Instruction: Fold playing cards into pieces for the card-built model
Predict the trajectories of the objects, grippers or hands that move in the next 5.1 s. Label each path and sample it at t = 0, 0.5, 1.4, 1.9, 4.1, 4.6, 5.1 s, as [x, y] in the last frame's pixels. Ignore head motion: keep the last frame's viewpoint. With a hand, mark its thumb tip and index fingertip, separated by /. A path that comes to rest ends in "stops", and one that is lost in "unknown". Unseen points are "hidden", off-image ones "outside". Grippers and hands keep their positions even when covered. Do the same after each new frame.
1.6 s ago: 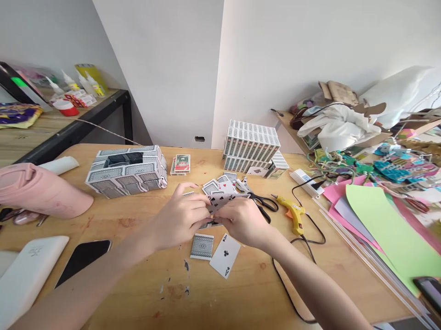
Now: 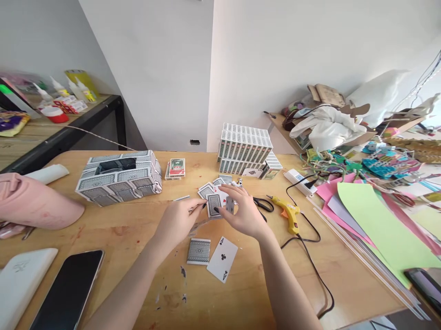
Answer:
strip of joined playing cards: [204, 220] [206, 218] [206, 212] [208, 208] [191, 190] [196, 198] [199, 200]
black scissors: [260, 204] [260, 204] [260, 204] [260, 204] [245, 233] [222, 224] [220, 224]
left hand: [202, 206]/[208, 203] [201, 204]/[203, 186] [204, 228]/[209, 196] [204, 220]/[206, 191] [205, 210]/[183, 174] [211, 216]/[191, 178] [207, 212]/[193, 178]
right hand: [221, 208]/[219, 187] [216, 208]/[212, 191] [210, 230]/[205, 193] [216, 220]/[211, 194] [264, 247]/[241, 239] [237, 237]/[221, 235] [234, 230]/[219, 234]

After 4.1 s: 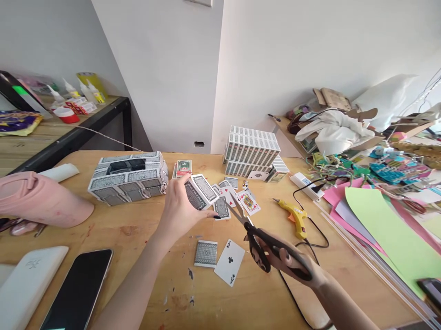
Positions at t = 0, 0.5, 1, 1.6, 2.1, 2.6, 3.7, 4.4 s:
strip of joined playing cards: [201, 192] [205, 199] [209, 202] [215, 207] [214, 208] [211, 204] [206, 225] [215, 220]
black scissors: [256, 237] [235, 227] [233, 226] [236, 218] [236, 215] [236, 213] [254, 223] [255, 220]
left hand: [214, 212]/[193, 175] [220, 218]/[200, 180] [217, 213]/[204, 180] [216, 216]/[214, 202] [209, 212]/[214, 208] [208, 212]/[211, 200] [203, 189]/[205, 182] [212, 190]/[215, 184]
right hand: [277, 251]/[251, 242] [250, 240]/[232, 238] [246, 233]/[230, 236] [251, 219]/[228, 229] [247, 211]/[238, 230] [248, 211]/[243, 220] [244, 198]/[242, 196] [241, 174]/[238, 176]

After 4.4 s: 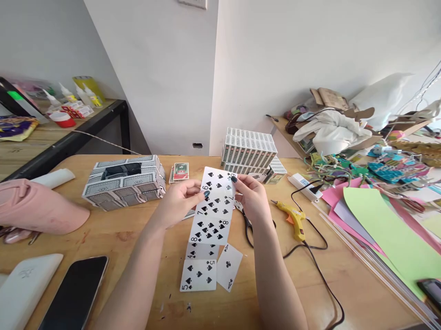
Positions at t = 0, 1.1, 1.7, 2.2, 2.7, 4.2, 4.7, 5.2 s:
strip of joined playing cards: [210, 225] [203, 220] [213, 219] [215, 193] [215, 193] [175, 200] [201, 211] [208, 215]
six of spades card: [219, 181] [223, 184] [223, 190] [221, 187] [221, 186] [252, 179] [231, 179] hidden
left hand: [208, 195]/[211, 188] [207, 192]/[210, 190] [216, 198]/[205, 209] [217, 199]/[223, 183] [216, 195]/[222, 181] [170, 176]/[169, 186] [193, 184]/[194, 176] [203, 187]/[207, 180]
right hand: [236, 178]/[234, 179] [234, 183]/[235, 185] [226, 190]/[226, 202] [225, 194]/[219, 201] [227, 190]/[228, 203] [262, 178]/[259, 187] [230, 186]/[234, 175] [219, 186]/[215, 191]

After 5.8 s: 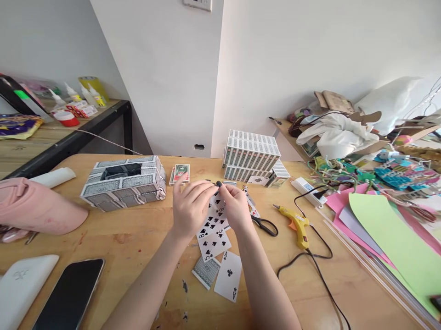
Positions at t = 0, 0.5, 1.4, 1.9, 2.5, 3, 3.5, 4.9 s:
strip of joined playing cards: [214, 225] [213, 226] [217, 227] [225, 220] [207, 221] [212, 216] [211, 203] [171, 244]
seven of spades card: hidden hidden hidden [230, 188] [225, 195] [225, 197] [226, 199] [238, 200]
left hand: [209, 192]/[221, 190] [209, 197]/[222, 199] [206, 202]/[217, 206] unknown
right hand: [219, 183]/[219, 196] [218, 185]/[216, 196] [227, 181]/[230, 194] [240, 178]/[241, 192] [227, 191]/[232, 174] [223, 192]/[224, 198] [225, 188]/[230, 198] [235, 181]/[237, 192]

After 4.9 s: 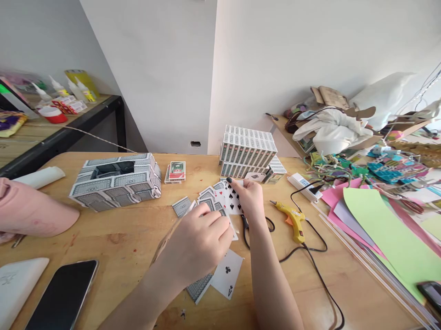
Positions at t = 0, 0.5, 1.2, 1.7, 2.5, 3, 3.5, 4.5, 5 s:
strip of joined playing cards: [165, 244] [197, 199] [209, 203] [209, 215] [222, 215] [228, 211] [227, 201] [211, 217] [198, 180]
seven of spades card: [234, 197] [231, 184] hidden hidden hidden hidden hidden hidden hidden
eight of spades card: hidden hidden hidden hidden hidden hidden [228, 188] [225, 192] [214, 181]
left hand: [220, 226]/[216, 247] [197, 199]/[200, 197] [193, 192]/[194, 175] [197, 194]/[198, 204] [211, 201]/[219, 206] [222, 217]/[230, 221] [212, 228]/[206, 248] [207, 203]/[207, 214] [205, 198]/[205, 207]
right hand: [231, 178]/[233, 189] [224, 189]/[229, 179] [217, 183]/[214, 185] [209, 189]/[211, 199] [216, 185]/[219, 198] [222, 183]/[225, 194] [240, 174]/[238, 181] [224, 189]/[223, 193] [213, 190]/[210, 193]

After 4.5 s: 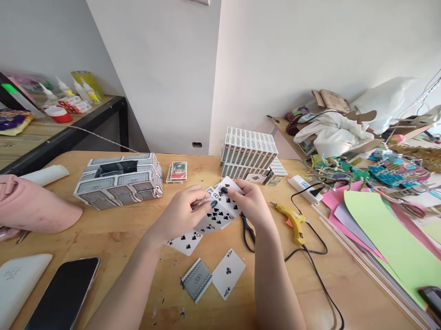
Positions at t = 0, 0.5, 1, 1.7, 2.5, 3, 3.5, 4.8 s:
strip of joined playing cards: [212, 216] [199, 179] [203, 178] [203, 189] [187, 208] [185, 205] hidden [204, 213]
eight of spades card: [226, 192] [215, 181] [220, 171] [212, 179] [220, 179] [226, 176] [229, 178] hidden
left hand: [208, 202]/[208, 214] [206, 197]/[206, 207] [205, 196]/[205, 185] [201, 193]/[204, 196] [192, 188]/[194, 190] [177, 184]/[175, 195] unknown
right hand: [225, 189]/[224, 193] [214, 190]/[211, 193] [221, 183]/[218, 183] [224, 189]/[213, 183] [233, 190]/[225, 184] [242, 186]/[239, 179] [241, 184]/[240, 183] [212, 200]/[216, 199]

